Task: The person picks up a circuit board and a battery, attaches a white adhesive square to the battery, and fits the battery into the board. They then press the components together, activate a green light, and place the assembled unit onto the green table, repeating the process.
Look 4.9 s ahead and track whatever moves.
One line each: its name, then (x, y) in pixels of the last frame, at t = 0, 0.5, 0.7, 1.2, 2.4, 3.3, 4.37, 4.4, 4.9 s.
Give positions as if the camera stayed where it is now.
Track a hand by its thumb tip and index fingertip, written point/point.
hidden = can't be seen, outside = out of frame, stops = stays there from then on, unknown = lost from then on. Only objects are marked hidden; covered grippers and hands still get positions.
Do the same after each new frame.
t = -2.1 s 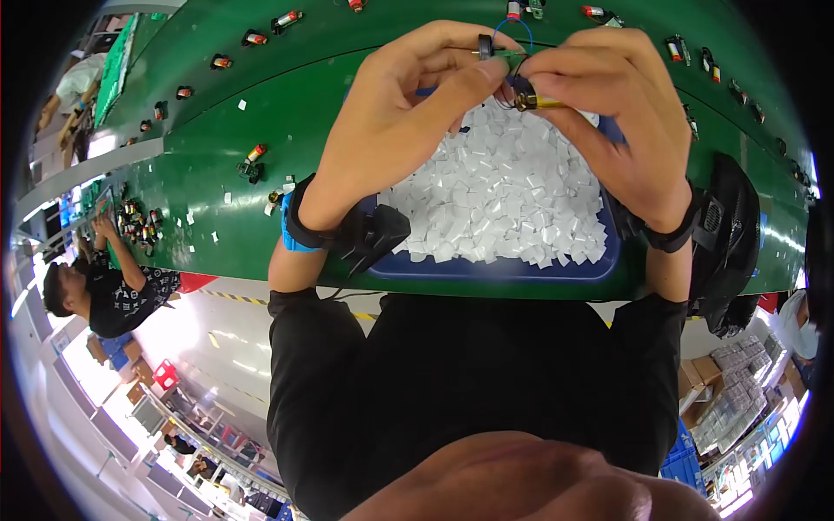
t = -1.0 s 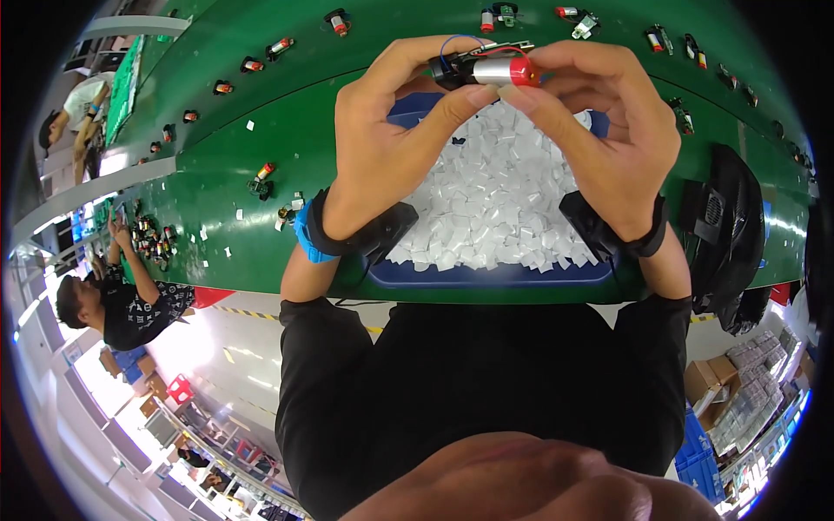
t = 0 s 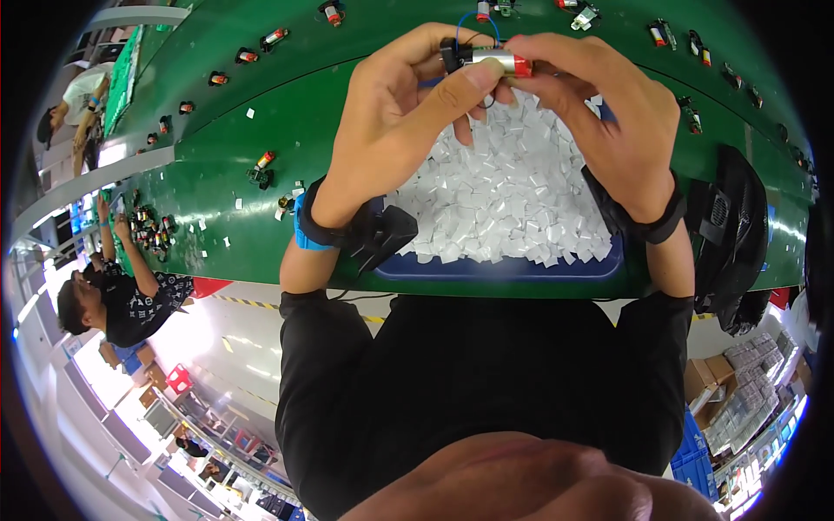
circuit board with red-tipped silver battery: (486, 60) outside hidden hidden hidden hidden outside stops
circuit board with red-tipped silver battery: (493, 8) (493, 8) (493, 8) (493, 34) (497, 57) (483, 69) (493, 52) (492, 53) (487, 68)
left hand: (494, 76)/(500, 52) outside/(428, 0) outside (501, 47)/(500, 23) (477, 71)/(481, 48) (475, 70)/(479, 42) (482, 75)/(474, 19) (484, 78)/(476, 21) (484, 92)/(489, 39)
right hand: (530, 74)/(523, 31) (562, 18)/outside (576, 42)/(585, 21) (519, 54)/(526, 33) (528, 85)/(526, 65) (517, 93)/(508, 71) (531, 75)/(536, 41) (533, 74)/(538, 40) (538, 93)/(561, 56)

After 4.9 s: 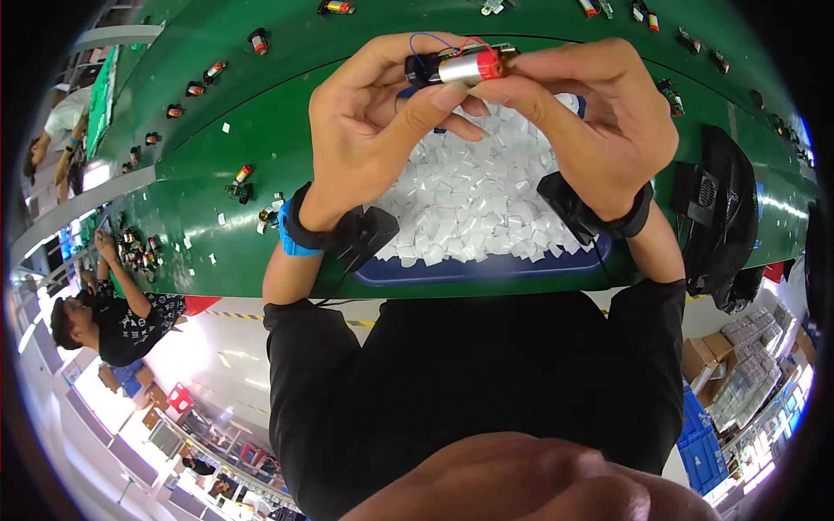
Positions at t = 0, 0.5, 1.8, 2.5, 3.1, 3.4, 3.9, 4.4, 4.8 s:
circuit board with red-tipped silver battery: (456, 65) (452, 83) outside stops
circuit board with red-tipped silver battery: (493, 5) (493, 5) (465, 39) (451, 19) (433, 25) (475, 45) (502, 72) (499, 60) (488, 20)
left hand: (450, 91)/(452, 36) (451, 70)/(475, 78) (446, 48)/(442, 25) (430, 38)/(446, 42) (406, 31)/(417, 27) (439, 55)/(439, 41) (474, 54)/(487, 43) (512, 103)/(502, 56) (488, 48)/(472, 0)
right hand: (508, 88)/(528, 47) (474, 95)/(465, 44) (480, 60)/(491, 46) (499, 69)/(498, 59) (507, 68)/(516, 50) (494, 63)/(500, 44) (530, 88)/(532, 64) (536, 71)/(527, 55) (525, 62)/(530, 29)

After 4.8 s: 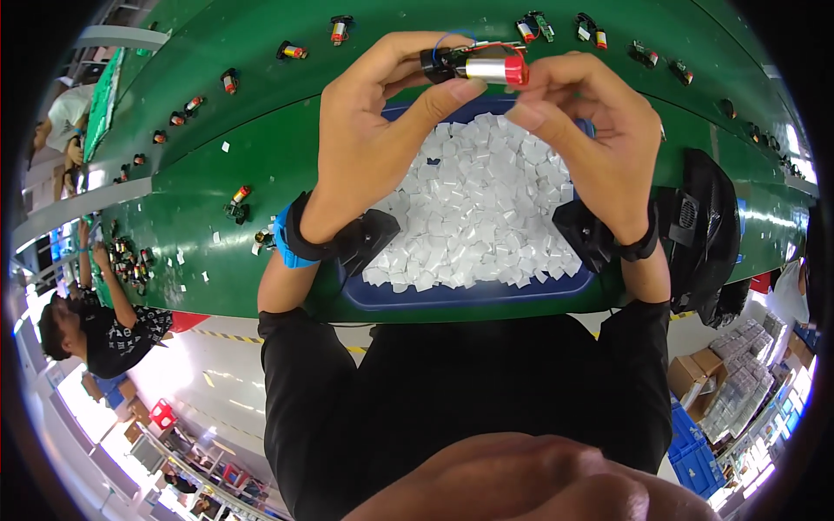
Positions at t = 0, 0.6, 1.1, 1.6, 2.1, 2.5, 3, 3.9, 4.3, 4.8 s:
circuit board with red-tipped silver battery: (477, 65) (486, 80) (487, 115) (444, 79) (394, 45) (359, 26) stops
circuit board with red-tipped silver battery: (534, 27) (534, 27) (534, 27) (534, 27) (523, 30) (491, 79) (485, 66) (466, 98) (480, 89) (497, 89)
left hand: (475, 91)/(463, 44) (480, 102)/(473, 53) (495, 138)/(490, 110) (420, 20)/outside (522, 30)/(515, 7) (471, 103)/(483, 91) (424, 81)/(405, 49) (455, 124)/(447, 74) (461, 108)/(449, 42) (466, 114)/(472, 97)
right hand: (509, 104)/(515, 72) (515, 87)/(491, 70) (502, 102)/(499, 76) (624, 32)/(624, 10) (570, 47)/(578, 24) (519, 89)/(515, 73) (538, 95)/(536, 83) (521, 93)/(508, 49) (505, 126)/(512, 86) (521, 104)/(535, 82)

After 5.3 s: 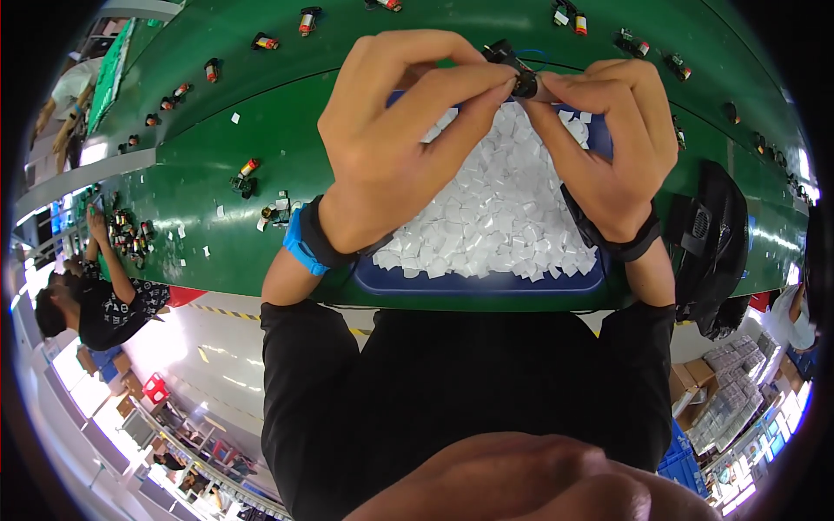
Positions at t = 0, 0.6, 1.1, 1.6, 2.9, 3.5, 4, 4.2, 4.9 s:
circuit board with red-tipped silver battery: (517, 73) (535, 65) (535, 67) (528, 72) (515, 83) (478, 98) (466, 116) (475, 113) (462, 96)
left hand: (486, 83)/(491, 64) (510, 83)/(527, 76) (471, 52)/(472, 5) (506, 89)/(521, 38) (485, 72)/(489, 22) (499, 67)/(523, 74) (506, 79)/(517, 91) (520, 92)/(533, 93) (519, 104)/(510, 78)
right hand: (544, 92)/(562, 84) (542, 86)/(564, 70) (539, 88)/(552, 42) (536, 89)/(565, 58) (535, 101)/(535, 62) (553, 105)/(525, 74) (548, 120)/(527, 98) (563, 119)/(545, 94) (549, 106)/(537, 58)

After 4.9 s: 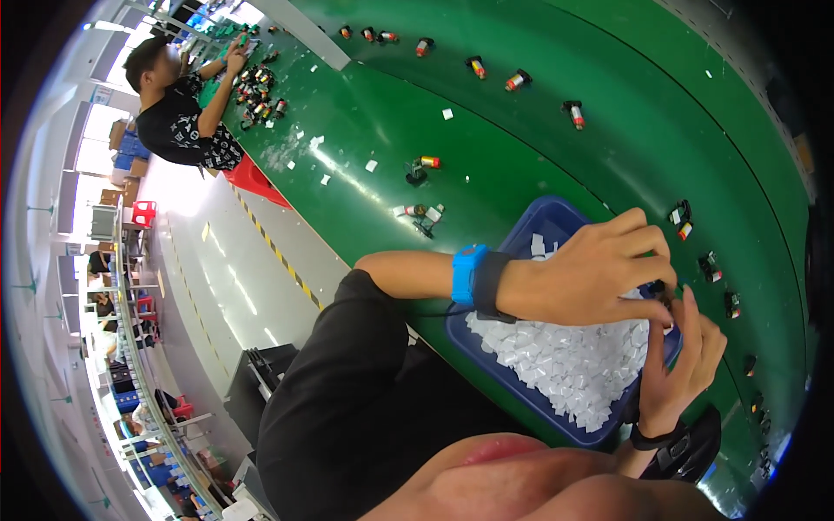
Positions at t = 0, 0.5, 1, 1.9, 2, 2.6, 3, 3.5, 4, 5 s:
circuit board with red-tipped silver battery: (662, 294) (666, 291) (675, 280) (702, 278) (697, 280) (676, 285) (686, 286) (678, 280) (675, 296) (687, 278)
left hand: (659, 303)/(667, 287) (656, 288)/(652, 277) (654, 288)/(650, 284) (649, 289)/(690, 281) (663, 268)/(698, 247) (665, 276)/(672, 262) (663, 274)/(690, 269) (663, 286)/(668, 277) (663, 294)/(667, 286) (664, 316)/(681, 303)
right hand: (663, 311)/(685, 285) (664, 305)/(684, 279) (668, 300)/(682, 279) (686, 301)/(707, 289) (681, 302)/(703, 292) (670, 305)/(699, 292) (669, 303)/(708, 291) (664, 295)/(692, 270) (669, 301)/(706, 277) (677, 305)/(697, 283)

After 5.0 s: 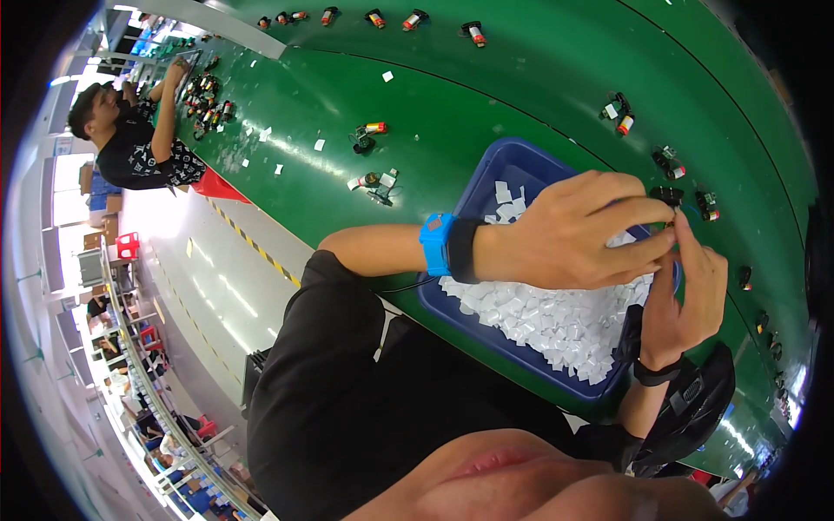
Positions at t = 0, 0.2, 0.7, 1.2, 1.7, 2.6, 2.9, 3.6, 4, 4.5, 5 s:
circuit board with red-tipped silver battery: (669, 208) (672, 218) (650, 220) (644, 231) (646, 234) (648, 222) (642, 238) (648, 235) (645, 235) (650, 234) hidden
left hand: (648, 254)/(665, 237) (650, 238)/(673, 212) (634, 234)/(646, 217) (625, 233)/(647, 214) (626, 255)/(662, 219) (631, 231)/(659, 197) (625, 248)/(652, 206) (624, 243)/(655, 207) (620, 234)/(663, 217) (634, 244)/(658, 220) (572, 75)/(559, 67)
right hand: (663, 240)/(681, 214) (664, 240)/(686, 219) (649, 251)/(655, 234) (649, 256)/(665, 245) (653, 251)/(670, 248) (654, 247)/(672, 224) (647, 262)/(678, 243) (656, 262)/(664, 250) (656, 248)/(651, 240) (669, 239)/(655, 253) (657, 234)/(645, 205)

